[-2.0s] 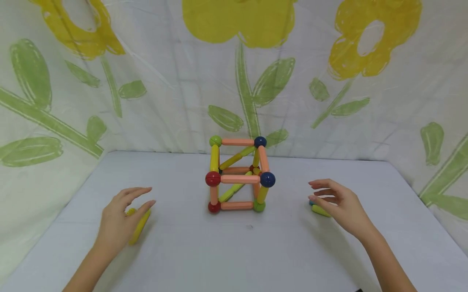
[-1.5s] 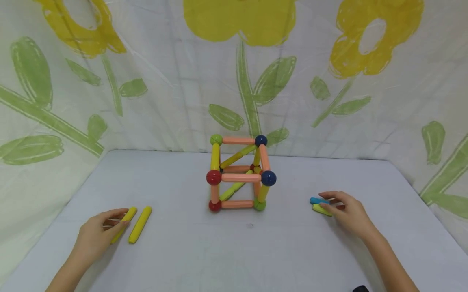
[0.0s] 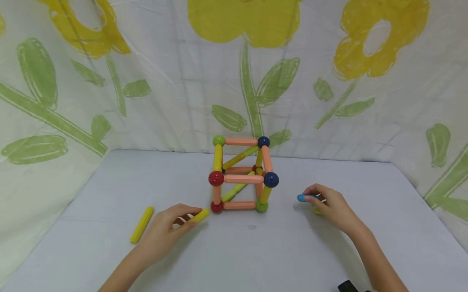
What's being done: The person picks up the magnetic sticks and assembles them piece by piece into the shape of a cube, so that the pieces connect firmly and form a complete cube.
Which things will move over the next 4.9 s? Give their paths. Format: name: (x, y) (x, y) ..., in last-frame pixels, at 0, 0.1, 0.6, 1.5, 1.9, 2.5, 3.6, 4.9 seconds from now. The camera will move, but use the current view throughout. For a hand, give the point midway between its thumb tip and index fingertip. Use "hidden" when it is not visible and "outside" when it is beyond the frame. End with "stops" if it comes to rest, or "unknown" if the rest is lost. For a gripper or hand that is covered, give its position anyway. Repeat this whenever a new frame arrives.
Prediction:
long yellow magnetic stick: (192, 221) (204, 221) (239, 227) (248, 243) (240, 206) (223, 159) (232, 172) (232, 174)
short blue magnetic stick: (307, 198) (301, 200) (280, 213) (264, 215) (248, 174) (230, 132) (250, 170) (227, 186)
left hand: (197, 217) (208, 218) (242, 224) (250, 234) (239, 198) (221, 155) (223, 165) (213, 180)
right hand: (300, 199) (294, 200) (272, 214) (264, 206) (276, 185) (269, 181) stops

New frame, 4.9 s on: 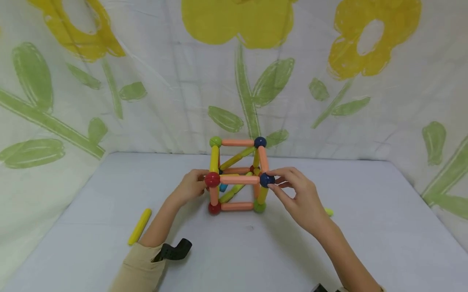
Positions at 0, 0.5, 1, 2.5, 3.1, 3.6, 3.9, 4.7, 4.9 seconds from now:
short blue magnetic stick: (224, 187) (224, 186) (224, 186) (247, 197) (250, 196) (250, 193) (248, 198) (238, 153) (245, 150)
left hand: (211, 181) (225, 183) (224, 183) (202, 180) (248, 202) (250, 191) (248, 192) (242, 151) (245, 145)

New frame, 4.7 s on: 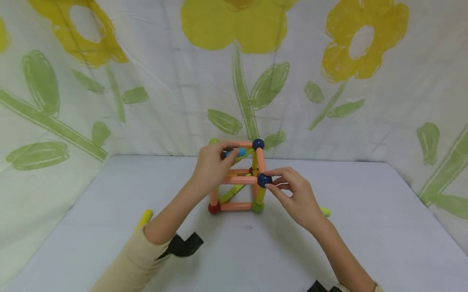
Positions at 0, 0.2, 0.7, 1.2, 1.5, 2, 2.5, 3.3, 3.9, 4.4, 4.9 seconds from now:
long yellow magnetic stick: (230, 175) (230, 175) (230, 175) (233, 174) (233, 174) (233, 175) (235, 170) (233, 161) stops
short blue magnetic stick: (235, 153) (243, 151) (248, 148) (247, 149) stops
left hand: (239, 151) (243, 146) (243, 143) (234, 165) (229, 173) (227, 174) (232, 175) (239, 156) (240, 154) (240, 158) (239, 160)

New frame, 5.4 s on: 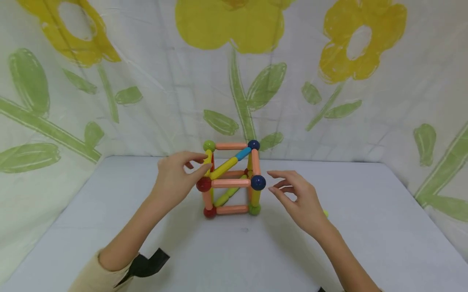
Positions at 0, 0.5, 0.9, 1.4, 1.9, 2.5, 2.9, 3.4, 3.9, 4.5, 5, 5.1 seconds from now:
long yellow magnetic stick: (143, 220) (143, 220) (133, 227) (155, 229) (209, 233) (225, 227) (220, 218) (221, 214) (226, 217) (227, 214) (225, 206) (225, 206)
short lime-green magnetic stick: (325, 213) (325, 213) (317, 213) (305, 212) (270, 219) (252, 215) (241, 200) (242, 196) stops
left hand: (206, 163) (147, 205) (144, 218) (168, 224) (223, 231) (239, 223) (231, 214) (232, 210) (212, 220) (216, 212) (213, 207) (213, 207)
right hand: (267, 183) (306, 198) (311, 212) (299, 213) (264, 221) (250, 215) (263, 191) (251, 186) (252, 184) stops

